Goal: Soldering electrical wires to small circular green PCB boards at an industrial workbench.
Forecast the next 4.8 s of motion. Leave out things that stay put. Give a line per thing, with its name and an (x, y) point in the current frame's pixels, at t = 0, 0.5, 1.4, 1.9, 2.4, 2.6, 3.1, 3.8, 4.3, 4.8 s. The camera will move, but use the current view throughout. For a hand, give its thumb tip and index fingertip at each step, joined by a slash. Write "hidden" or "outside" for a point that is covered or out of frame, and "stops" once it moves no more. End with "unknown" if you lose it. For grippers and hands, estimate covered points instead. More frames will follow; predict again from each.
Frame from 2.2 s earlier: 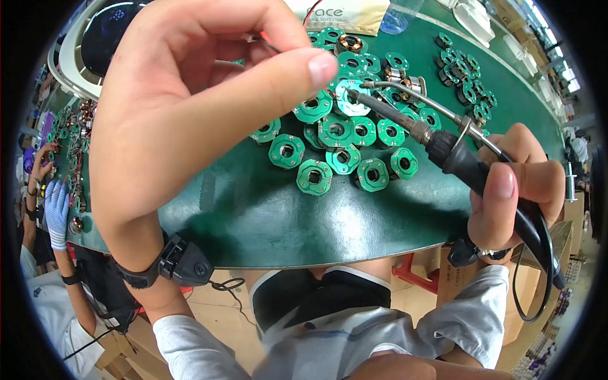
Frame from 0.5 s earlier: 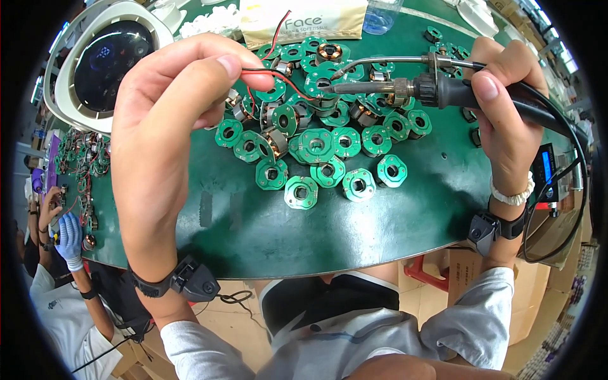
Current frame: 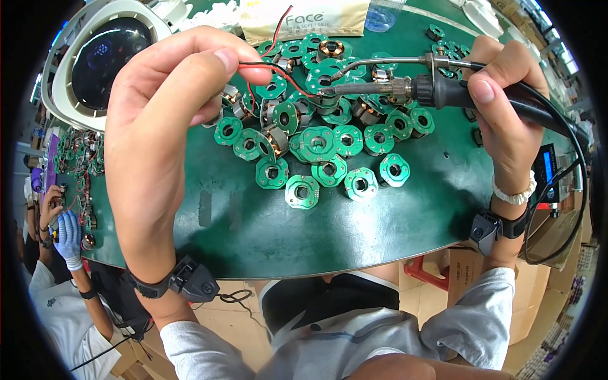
soldering iron with solder feed tube: (445, 91) (442, 91) (438, 91) (437, 87) (437, 89) (436, 90) (475, 47) (481, 59) (489, 55) (488, 74)
stator with round green circuit board: (271, 87) (271, 87) (271, 87) (271, 87) (271, 87) (271, 87) (271, 87) (271, 87) (271, 87) (313, 97)
red and black wire lead: (266, 66) (265, 67) (260, 66) (263, 70) (261, 80) (260, 79) (177, 80) hidden hidden hidden
red and black wire lead: (276, 34) (276, 34) (276, 34) (276, 34) (276, 34) (276, 34) (276, 34) (276, 34) (166, 18) (267, 102)
left hand: (221, 48)/(244, 70) (219, 46)/(244, 70) (210, 48)/(233, 62) (219, 50)/(242, 60) (225, 66)/(245, 77) (226, 67)/(245, 79) (162, 74)/(170, 85) (203, 80)/(209, 61) (208, 79)/(212, 68) (252, 100)/(265, 89)
right hand: (475, 87)/(489, 91) (473, 85)/(487, 89) (469, 88)/(485, 90) (473, 80)/(484, 87) (467, 77)/(482, 86) (465, 76)/(480, 86) (514, 45)/(518, 63) (511, 44)/(520, 73) (524, 49)/(526, 62) (521, 62)/(524, 78)

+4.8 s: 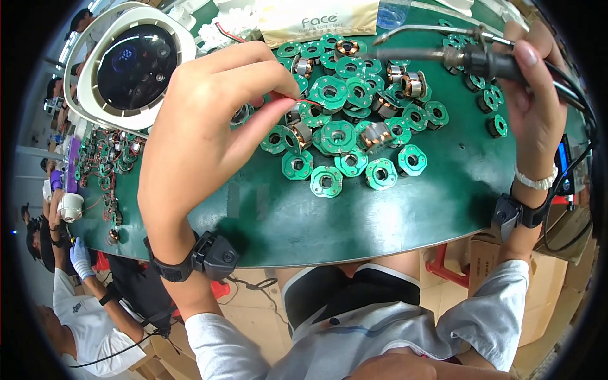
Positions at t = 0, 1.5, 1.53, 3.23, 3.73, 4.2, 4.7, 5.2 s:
soldering iron with solder feed tube: (489, 64) (426, 108) (426, 110) (416, 112) (421, 112) (418, 117) (452, 84) (487, 37)
stator with round green circuit board: (329, 94) (321, 100) (321, 100) hidden (320, 105) stops
red and black wire lead: (290, 99) (292, 105) (292, 105) hidden (292, 109) (279, 104) (266, 100) (217, 113)
left hand: (274, 99)/(286, 88) (265, 104)/(272, 93) (265, 104)/(272, 93) unknown
right hand: (519, 48)/(524, 65) (451, 96)/(477, 103) (451, 96)/(477, 103) (442, 98)/(469, 108) (450, 100)/(476, 108) (444, 106)/(474, 113) (485, 67)/(499, 88) (505, 25)/(514, 52)

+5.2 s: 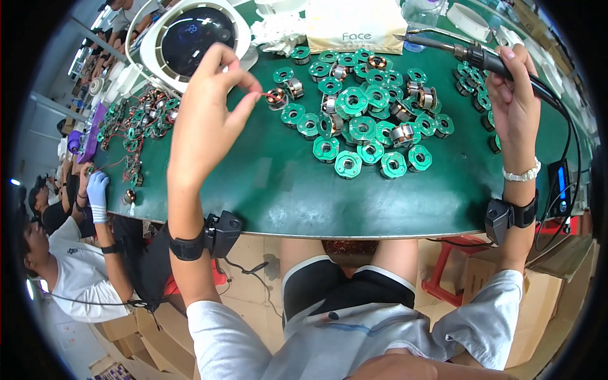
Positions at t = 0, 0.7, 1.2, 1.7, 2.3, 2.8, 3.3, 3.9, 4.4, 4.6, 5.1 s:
soldering iron with solder feed tube: (489, 61) (493, 58) (483, 58) (482, 59) (487, 63) (481, 60) (485, 53) (485, 64) (480, 71) (482, 76) (504, 73)
stator with round green circuit board: hidden hidden hidden hidden hidden (147, 133) (200, 160) (375, 86) (380, 98) stops
stator with round green circuit board: hidden hidden hidden hidden hidden (157, 123) (220, 153) (370, 66) (374, 75) (354, 76) (354, 76)
red and black wire lead: (263, 94) (240, 124) (240, 124) (240, 124) (240, 124) (240, 124) (240, 124) hidden hidden hidden hidden
red and black wire lead: hidden hidden hidden hidden hidden (134, 114) (165, 117) (324, 56) (327, 64) (320, 80) (351, 95)
red and black wire lead: hidden hidden hidden hidden hidden hidden (115, 63) (320, 41) (372, 86) (364, 50) (364, 50)
left hand: (250, 98)/(247, 91) (146, 161)/(148, 159) (153, 123)/(154, 114) (148, 115)/(148, 116) (177, 89)/(173, 92) (130, 106)/(135, 108) (136, 84)/(158, 83) (346, 67)/(346, 67) (349, 76)/(338, 68) (336, 90)/(338, 67) (322, 93)/(329, 83)
right hand: (504, 51)/(510, 73) (510, 50)/(513, 61) (497, 49)/(503, 62) (497, 50)/(503, 65) (500, 51)/(504, 65) (498, 50)/(500, 60) (502, 44)/(507, 64) (506, 53)/(515, 75) (504, 58)/(516, 83) (504, 62)/(517, 87) (533, 85)/(528, 62)

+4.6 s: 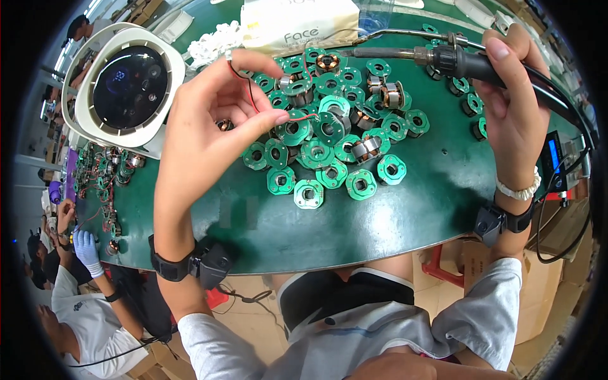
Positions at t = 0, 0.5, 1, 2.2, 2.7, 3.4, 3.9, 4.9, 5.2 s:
soldering iron with solder feed tube: (462, 64) (488, 54) (482, 42) (413, 116) (412, 120) (415, 119) (412, 124) (407, 132) (464, 81)
stator with round green circuit board: (333, 111) (336, 108) (333, 92) (326, 102) (328, 103) (329, 104) (329, 109) (324, 119) (329, 121)
red and black wire lead: (258, 107) (299, 116) (312, 75) (299, 104) (298, 105) (294, 109) (295, 111) (290, 110) (256, 107)
left hand: (280, 114)/(277, 85) (266, 119)/(270, 109) (305, 70)/(304, 76) (287, 103)/(288, 119) (291, 103)/(284, 117) (288, 112)/(276, 123) (289, 111)/(277, 129) (283, 108)/(271, 128) (242, 106)/(230, 113)
right hand: (491, 44)/(508, 74) (525, 67)/(517, 39) (516, 40)/(510, 42) (436, 96)/(474, 120) (435, 102)/(474, 122) (438, 104)/(473, 121) (437, 109)/(471, 125) (432, 113)/(473, 127) (502, 65)/(519, 96)

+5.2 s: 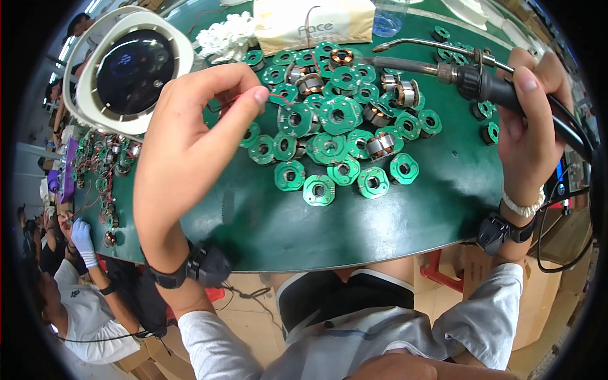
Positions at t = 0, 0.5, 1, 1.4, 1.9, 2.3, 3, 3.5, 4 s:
soldering iron with solder feed tube: (484, 85) (495, 65) (522, 43) (526, 46) (514, 46) (522, 42) (502, 66) (503, 91) (482, 99)
stator with round green circuit board: (310, 85) (310, 85) (310, 85) (343, 76) (358, 89) (366, 91) (383, 95) (349, 91) (349, 96)
red and black wire lead: (273, 95) (223, 162) (223, 162) (223, 162) hidden hidden hidden hidden hidden
red and black wire lead: (309, 36) (309, 36) (298, 55) (328, 38) (331, 67) (341, 72) (367, 85) (340, 62) (318, 71)
left hand: (257, 92)/(243, 101) (246, 78)/(257, 62) (282, 41)/(274, 39) (313, 25)/(300, 28) (310, 55)/(298, 63) (350, 81)/(336, 70) (321, 74)/(322, 69) (305, 54)/(305, 65) (284, 64)/(282, 76)
right hand: (521, 72)/(535, 103) (524, 55)/(536, 80) (545, 62)/(542, 38) unknown

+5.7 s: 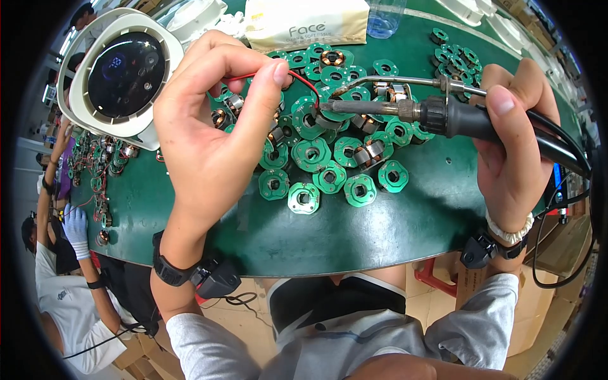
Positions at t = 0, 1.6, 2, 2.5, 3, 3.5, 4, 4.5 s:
soldering iron with solder feed tube: (454, 118) (453, 127) (453, 127) (460, 120) (455, 121) (452, 124) (479, 102) (457, 115)
right hand: (498, 89)/(517, 117) (493, 112)/(516, 139) (487, 94)/(514, 124) (505, 105)/(522, 133) (500, 100)/(519, 126) (498, 105)/(518, 133) (516, 83)/(534, 120) (506, 92)/(525, 121)

